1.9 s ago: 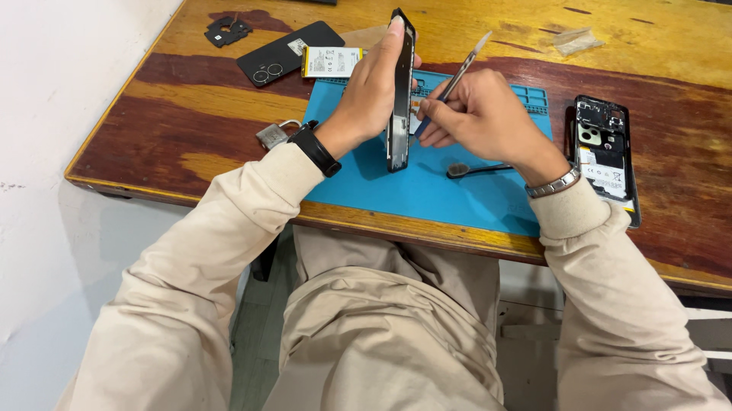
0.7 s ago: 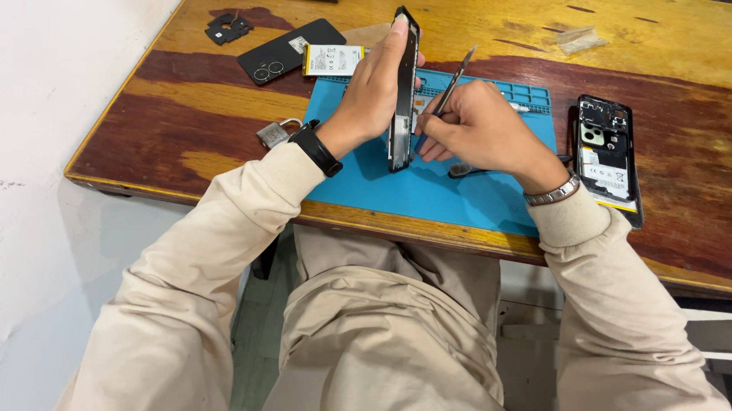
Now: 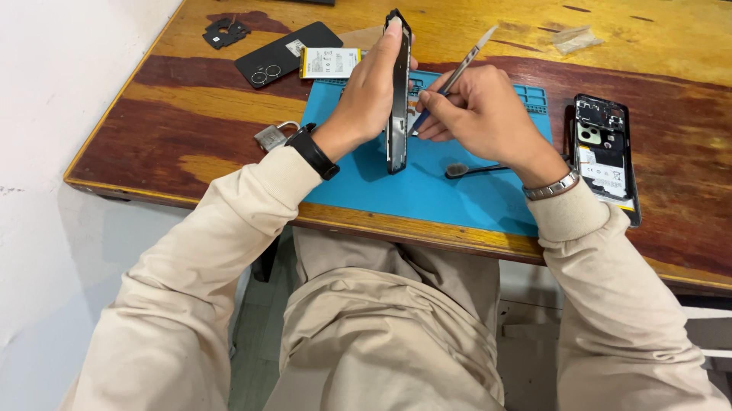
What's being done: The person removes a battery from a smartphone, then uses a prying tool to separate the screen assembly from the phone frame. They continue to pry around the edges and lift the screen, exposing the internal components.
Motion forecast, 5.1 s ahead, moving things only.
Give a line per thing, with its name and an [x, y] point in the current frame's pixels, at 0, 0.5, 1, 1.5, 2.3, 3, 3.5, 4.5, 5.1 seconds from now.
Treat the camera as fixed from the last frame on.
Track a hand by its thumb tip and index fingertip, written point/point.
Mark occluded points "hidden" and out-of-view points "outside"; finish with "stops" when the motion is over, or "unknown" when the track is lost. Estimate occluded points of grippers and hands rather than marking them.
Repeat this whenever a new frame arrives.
smartphone frame with circuit board: [398, 92] [415, 101] [409, 99] [405, 101] [408, 99] [408, 101] [402, 100] [400, 99] [389, 89]
metal pry tool with blue grip: [454, 79] [473, 55] [465, 66] [474, 54] [462, 67] [500, 39] [496, 51] stops
left hand: [389, 32]/[415, 51] [424, 62]/[423, 34] [418, 59]/[430, 33] [413, 62]/[429, 61] [414, 58]/[428, 76] [411, 59]/[435, 66] [397, 37]/[451, 65] [394, 34]/[451, 60] [374, 21]/[442, 42]
right hand: [424, 95]/[423, 108] [438, 68]/[429, 80] [436, 76]/[427, 91] [441, 61]/[432, 75] [429, 79]/[424, 90] [465, 36]/[455, 46] [466, 43]/[459, 26] [455, 47]/[448, 31] [459, 46]/[452, 29]

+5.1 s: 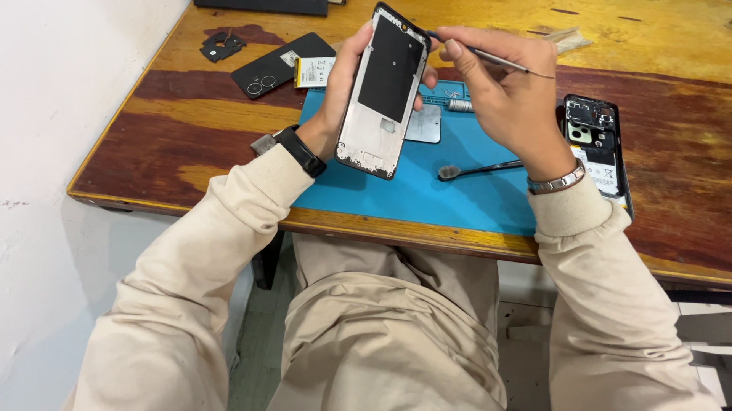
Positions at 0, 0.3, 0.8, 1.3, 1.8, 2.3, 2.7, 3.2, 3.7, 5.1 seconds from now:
smartphone frame with circuit board: [383, 91] [380, 87] [395, 100] [386, 94] [383, 90] [382, 89] [381, 88] [387, 91] stops
metal pry tool with blue grip: [488, 56] [489, 52] [483, 53] [470, 65] [458, 76] [449, 84] [442, 92] [431, 104] [473, 61] [423, 70]
left hand: [366, 26]/[435, 43] [360, 22]/[430, 36] [388, 48]/[426, 61] [377, 45]/[417, 62] [369, 45]/[413, 71] [366, 43]/[407, 71] [366, 40]/[404, 73] [378, 42]/[424, 62] [376, 35]/[419, 63] [375, 35]/[422, 54]
right hand: [449, 47]/[443, 31] [459, 42]/[451, 26] [451, 40]/[445, 36] [436, 61]/[427, 64] [424, 78]/[416, 79] [418, 89]/[414, 91] [419, 101]/[411, 104] [409, 125]/[408, 134] [449, 43]/[428, 36] [414, 72]/[402, 36]

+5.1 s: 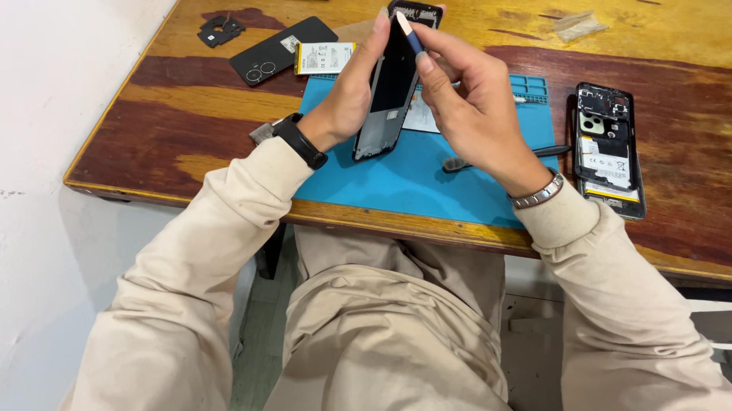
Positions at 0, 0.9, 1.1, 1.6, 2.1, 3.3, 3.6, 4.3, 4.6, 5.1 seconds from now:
metal pry tool with blue grip: [428, 60] [424, 63] [424, 84] [415, 84] [412, 83] [412, 83] [412, 80] [411, 80] [411, 79] [405, 90]
left hand: [377, 24]/[426, 44] [370, 34]/[411, 12] [368, 25]/[424, 45] [369, 26]/[427, 52] [365, 17]/[426, 37] [364, 20]/[423, 33] [366, 20]/[425, 39] [367, 21]/[424, 37] [367, 21]/[424, 37] [365, 19]/[428, 50]
right hand: [418, 63]/[405, 25] [414, 63]/[406, 28] [409, 77]/[394, 50] [403, 83]/[401, 96] [402, 82]/[400, 94] [402, 82]/[400, 95] [403, 80]/[401, 93] [403, 81]/[399, 93] [403, 81]/[399, 92] [400, 90]/[396, 102]

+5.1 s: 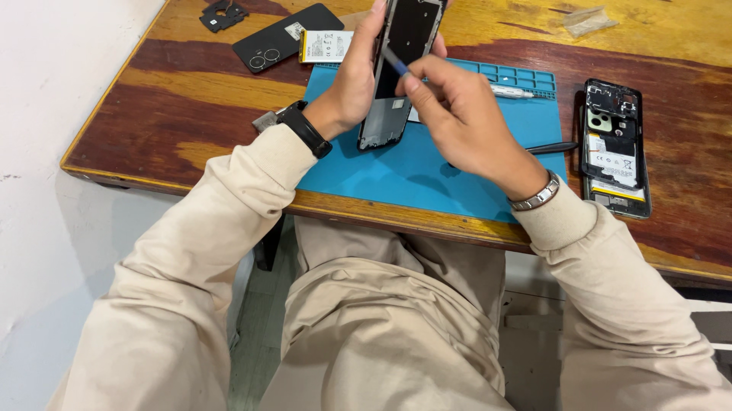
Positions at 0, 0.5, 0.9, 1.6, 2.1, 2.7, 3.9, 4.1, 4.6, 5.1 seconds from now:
metal pry tool with blue grip: [414, 82] [423, 117] [415, 122] [414, 130] [407, 141] [397, 141] [389, 137] [411, 131] [392, 138] [462, 115]
left hand: [376, 8]/[438, 42] [371, 1]/[432, 29] [366, 5]/[430, 28] outside/[430, 26] [369, 1]/[435, 28] [370, 3]/[435, 34] [367, 4]/[427, 35] [369, 5]/[426, 37] outside/[425, 39] outside/[422, 34]
right hand: [409, 82]/[405, 95] [396, 118]/[396, 127] [391, 124]/[395, 133] [391, 135]/[391, 136] [385, 150]/[388, 146] [395, 148]/[389, 137] [398, 138]/[401, 133] [418, 131]/[426, 128] [401, 137]/[409, 130] [449, 133]/[452, 100]

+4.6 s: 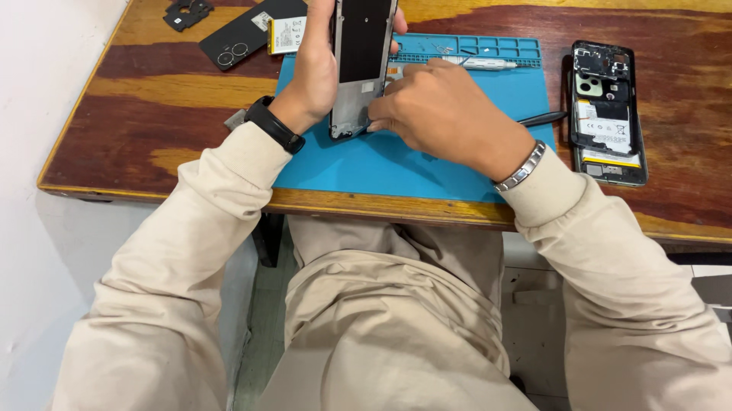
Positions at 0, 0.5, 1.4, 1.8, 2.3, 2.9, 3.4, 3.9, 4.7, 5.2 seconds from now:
smartphone frame with circuit board: [361, 56] [356, 51] [362, 59] [364, 61] [360, 55] [366, 54] [368, 55] [369, 59] [377, 63] [374, 64]
metal pry tool with blue grip: [366, 129] [429, 97] [406, 101] stops
black cleaning brush: [528, 121] [528, 121] [433, 19] [454, 9] [444, 69] [381, 124] [382, 117] [374, 122] [432, 38] [442, 25]
left hand: outside/[391, 20] outside/[387, 15] outside/[403, 19] [334, 8]/[404, 14] outside/[400, 8] outside/[403, 32] [346, 1]/[407, 37] outside/[407, 45] [353, 13]/[407, 49] [351, 14]/[417, 34]
right hand: [378, 126]/[386, 118] [429, 117]/[429, 82] [425, 9]/[440, 27] [443, 3]/[451, 26] [407, 80]/[440, 85] [352, 143]/[372, 137] [347, 148]/[375, 127] [338, 151]/[369, 128] [384, 50]/[425, 44] [395, 10]/[429, 33]

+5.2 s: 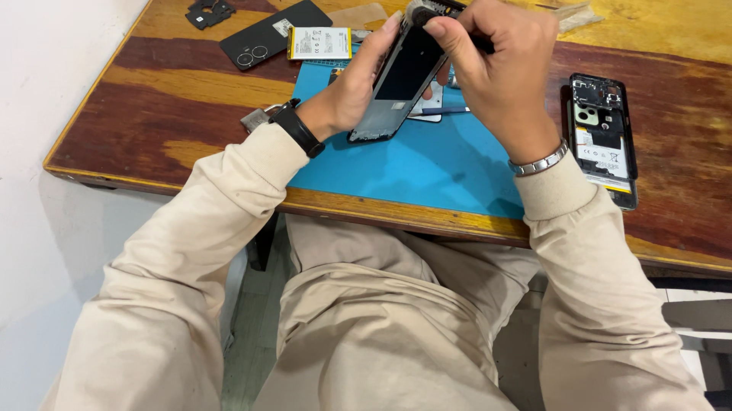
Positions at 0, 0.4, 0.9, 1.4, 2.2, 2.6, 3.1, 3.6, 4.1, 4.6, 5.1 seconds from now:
smartphone frame with circuit board: [401, 71] [398, 66] [401, 63] [406, 61] [419, 59] [422, 61] [426, 67] [427, 66] [421, 64] [394, 96] [383, 115]
metal pry tool with blue grip: [451, 110] [451, 110] [451, 110] [451, 110] [451, 110] [451, 110] [451, 110] [451, 110] [451, 110] [451, 110] [471, 108]
black cleaning brush: [480, 41] [488, 34] [516, 70] [503, 114] [480, 100] stops
left hand: [387, 21]/[445, 47] [379, 13]/[443, 43] [381, 5]/[435, 40] [414, 34]/[410, 6] [422, 42]/outside [425, 47]/outside [434, 56]/[426, 1] [433, 46]/outside [422, 39]/[412, 0] [394, 39]/[408, 29] [415, 62]/[406, 53]
right hand: [433, 22]/[460, 47] [449, 8]/[467, 38] [473, 59]/[506, 62] [464, 72]/[474, 57] [464, 14]/[463, 8] [469, 7]/[464, 9] [469, 12]/[472, 12] [468, 12]/[474, 7] [479, 9]/[476, 3] [476, 100]/[480, 88] [488, 106]/[489, 99]

